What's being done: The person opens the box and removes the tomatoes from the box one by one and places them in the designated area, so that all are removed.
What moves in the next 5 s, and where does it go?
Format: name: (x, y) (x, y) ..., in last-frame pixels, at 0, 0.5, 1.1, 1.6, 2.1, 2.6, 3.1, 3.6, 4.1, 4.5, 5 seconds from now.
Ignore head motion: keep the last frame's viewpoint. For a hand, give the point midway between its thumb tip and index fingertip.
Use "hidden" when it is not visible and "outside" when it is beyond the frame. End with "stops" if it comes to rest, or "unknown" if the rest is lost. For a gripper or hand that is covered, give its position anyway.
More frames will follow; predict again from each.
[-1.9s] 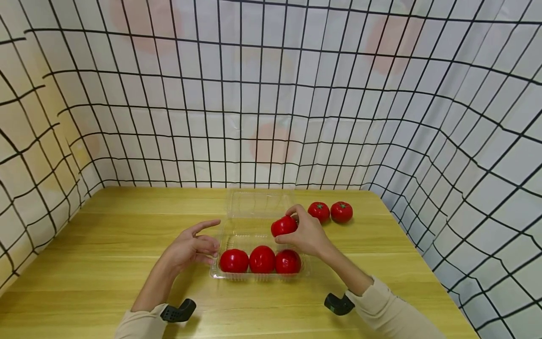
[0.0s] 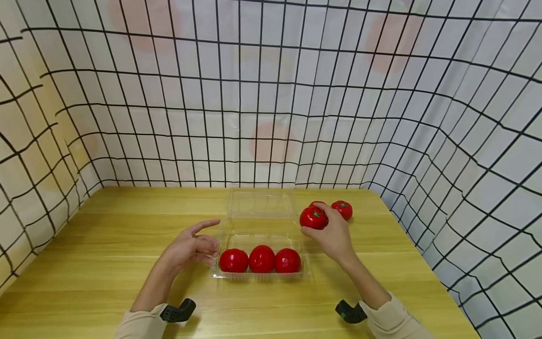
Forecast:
red tomato: (313, 218) (321, 218) (325, 221) (326, 224) (325, 230) stops
right hand: (311, 215) (322, 215) (326, 218) (327, 222) (326, 227) (327, 227) (326, 227) (326, 218) (316, 217) (289, 223) (259, 234)

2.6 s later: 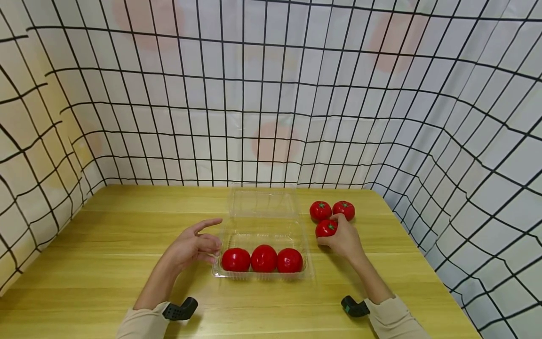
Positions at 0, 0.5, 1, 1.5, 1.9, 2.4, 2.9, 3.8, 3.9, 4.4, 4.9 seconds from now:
right hand: (329, 227) (329, 228) (328, 218) (318, 217) (291, 222) (261, 234) (242, 242) (233, 256) stops

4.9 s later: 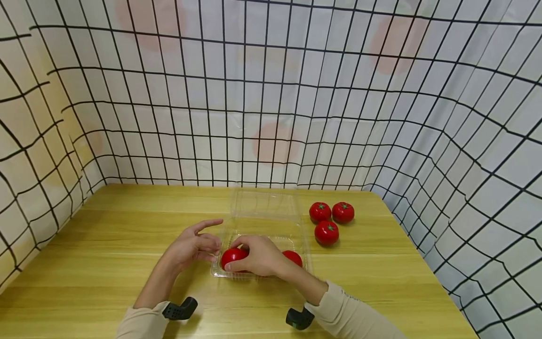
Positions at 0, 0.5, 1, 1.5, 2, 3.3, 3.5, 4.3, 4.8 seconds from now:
red tomato: (235, 260) (235, 260) (234, 260) (235, 260) (234, 258) (249, 230) (251, 229) (260, 228) (265, 230)
right hand: (232, 258) (232, 259) (231, 259) (231, 259) (232, 253) (248, 227) (250, 226) (257, 224) (262, 226)

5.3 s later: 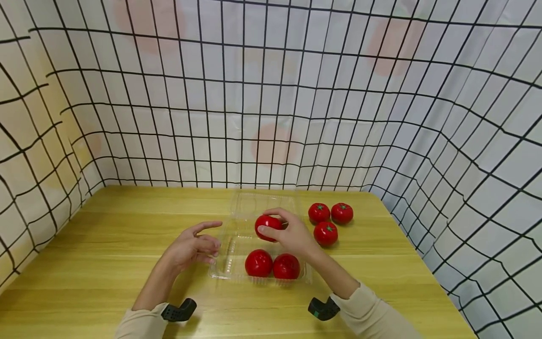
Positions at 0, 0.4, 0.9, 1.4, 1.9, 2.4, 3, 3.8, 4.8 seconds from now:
red tomato: (269, 228) (277, 228) (287, 230) (301, 228) (315, 230) (329, 229) (338, 227) (355, 227) (353, 234)
right hand: (266, 221) (274, 222) (285, 225) (298, 225) (313, 226) (328, 225) (337, 222) (354, 223) (352, 231)

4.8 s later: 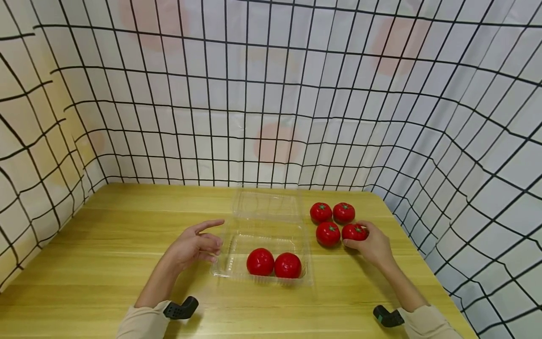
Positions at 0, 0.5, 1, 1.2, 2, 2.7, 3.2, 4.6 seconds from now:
right hand: (354, 231) (352, 233) (352, 233) (353, 232) (345, 217) (318, 219) (300, 219) (262, 256)

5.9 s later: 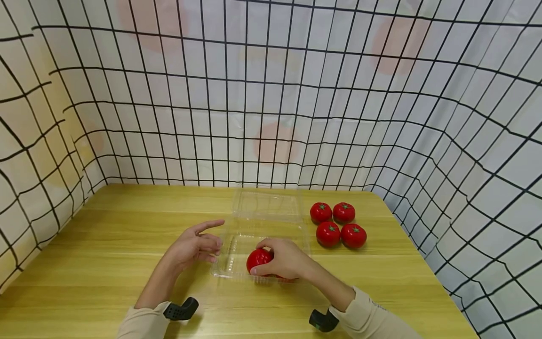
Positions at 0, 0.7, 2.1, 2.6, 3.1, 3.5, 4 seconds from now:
red tomato: (260, 262) (260, 250) (261, 243) (264, 242) (266, 240) stops
right hand: (257, 260) (257, 247) (261, 242) (262, 240) (262, 241) (260, 240) (262, 234)

